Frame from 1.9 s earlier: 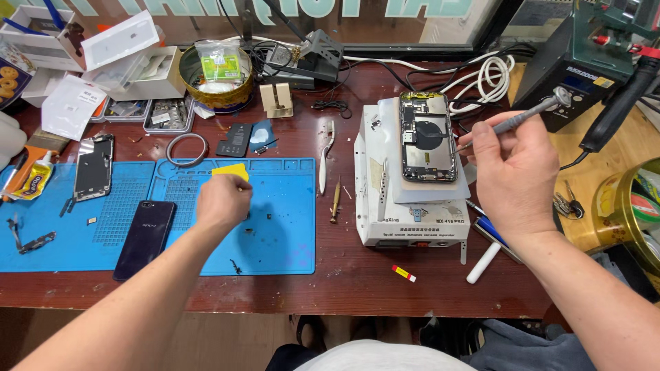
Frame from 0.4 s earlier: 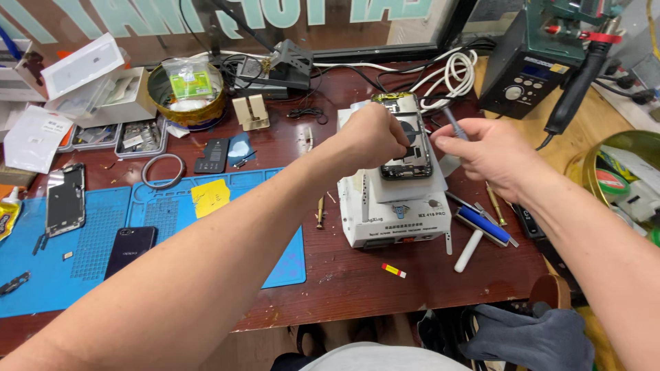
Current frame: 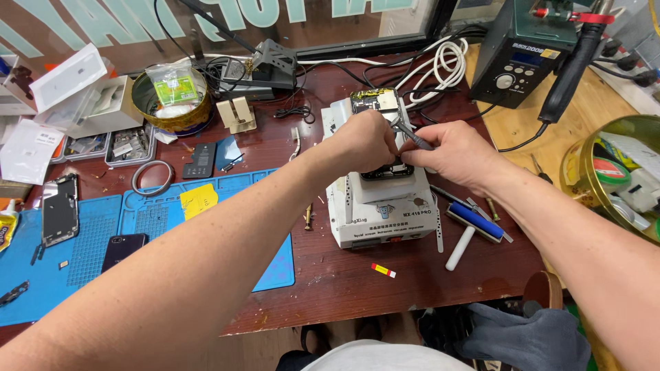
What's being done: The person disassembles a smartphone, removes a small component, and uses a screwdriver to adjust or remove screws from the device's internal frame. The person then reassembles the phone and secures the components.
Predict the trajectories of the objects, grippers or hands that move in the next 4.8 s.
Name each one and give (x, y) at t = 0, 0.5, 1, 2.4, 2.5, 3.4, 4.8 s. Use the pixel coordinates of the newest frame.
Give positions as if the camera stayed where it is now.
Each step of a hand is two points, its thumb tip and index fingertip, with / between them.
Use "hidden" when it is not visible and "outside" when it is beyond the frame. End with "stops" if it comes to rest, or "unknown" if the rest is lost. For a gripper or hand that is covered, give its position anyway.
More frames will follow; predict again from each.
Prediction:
left hand: (388, 161)/(393, 156) (387, 188)/(386, 153) (386, 182)/(385, 158) (387, 177)/(385, 158) (386, 179)/(386, 158) (382, 166)/(385, 158) (388, 166)/(387, 157)

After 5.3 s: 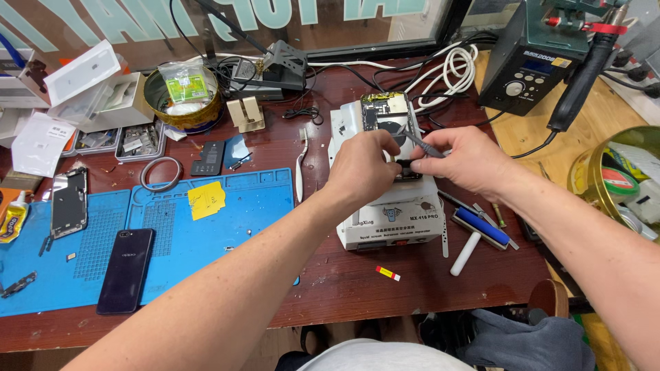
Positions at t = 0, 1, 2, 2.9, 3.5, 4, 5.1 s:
gray precision screwdriver: (429, 149) (459, 129) (422, 150) (427, 155) (425, 155) (449, 138) (454, 142)
small black and silver phone component: (405, 166) (414, 139) (403, 169) (405, 169) (405, 168) (408, 169) (414, 168)
left hand: (396, 170)/(393, 154) (416, 150)/(399, 88) (393, 180)/(396, 156) (396, 171)/(396, 163) stops
right hand: (413, 167)/(411, 159) (432, 154)/(431, 138) (415, 164)/(413, 161) (415, 167)/(415, 162) (413, 173)/(413, 167) (440, 149)/(435, 145) (444, 154)/(439, 150)

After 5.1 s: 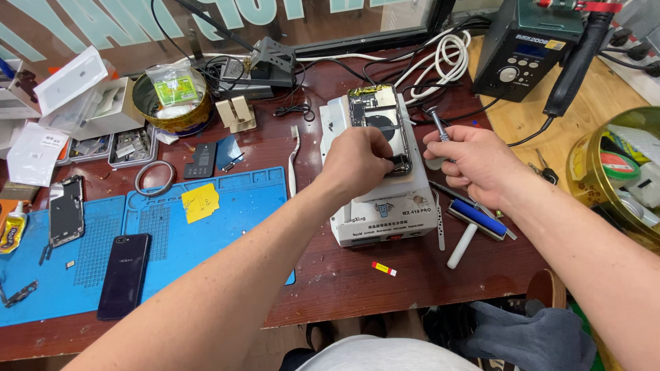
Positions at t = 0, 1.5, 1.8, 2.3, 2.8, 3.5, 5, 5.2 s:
gray precision screwdriver: (442, 133) (286, 133) (284, 165) (284, 184) (287, 182) (299, 139) (471, 89) (466, 90)
small black and silver phone component: (398, 162) (151, 244) (161, 262) (161, 258) (161, 263) (160, 271) stops
left hand: (390, 167)/(387, 157) (151, 245)/(151, 247) (155, 265)/(160, 262) (166, 262)/(164, 258) (194, 236)/(193, 227) (271, 168)/(271, 170) (420, 146)/(416, 152) (418, 147)/(414, 153)
right hand: (433, 145)/(428, 142) (279, 135)/(280, 133) (276, 169)/(278, 164) (277, 190)/(277, 187) (281, 186)/(282, 182) (299, 127)/(305, 125) (464, 86)/(546, 31) (458, 89)/(524, 34)

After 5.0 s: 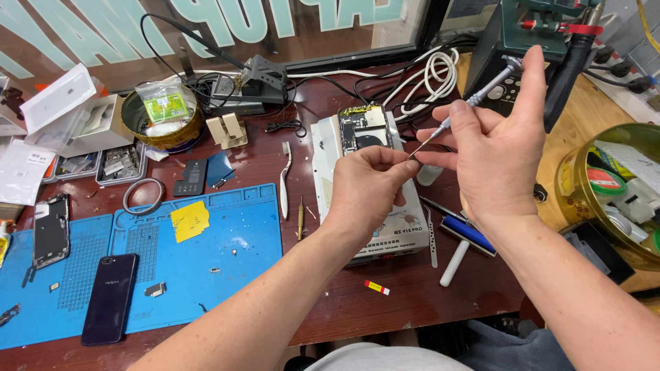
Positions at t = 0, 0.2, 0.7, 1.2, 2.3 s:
gray precision screwdriver: (464, 107) (459, 108) (458, 114) (458, 119) (430, 134)
left hand: (417, 162)/(412, 167) (415, 163)/(410, 168) (414, 166)/(410, 170) (416, 169)/(410, 174) (399, 197)/(389, 180)
right hand: (457, 106)/(533, 53) (452, 108)/(512, 56) (452, 114)/(511, 61) (452, 119)/(508, 69) (417, 144)/(465, 83)

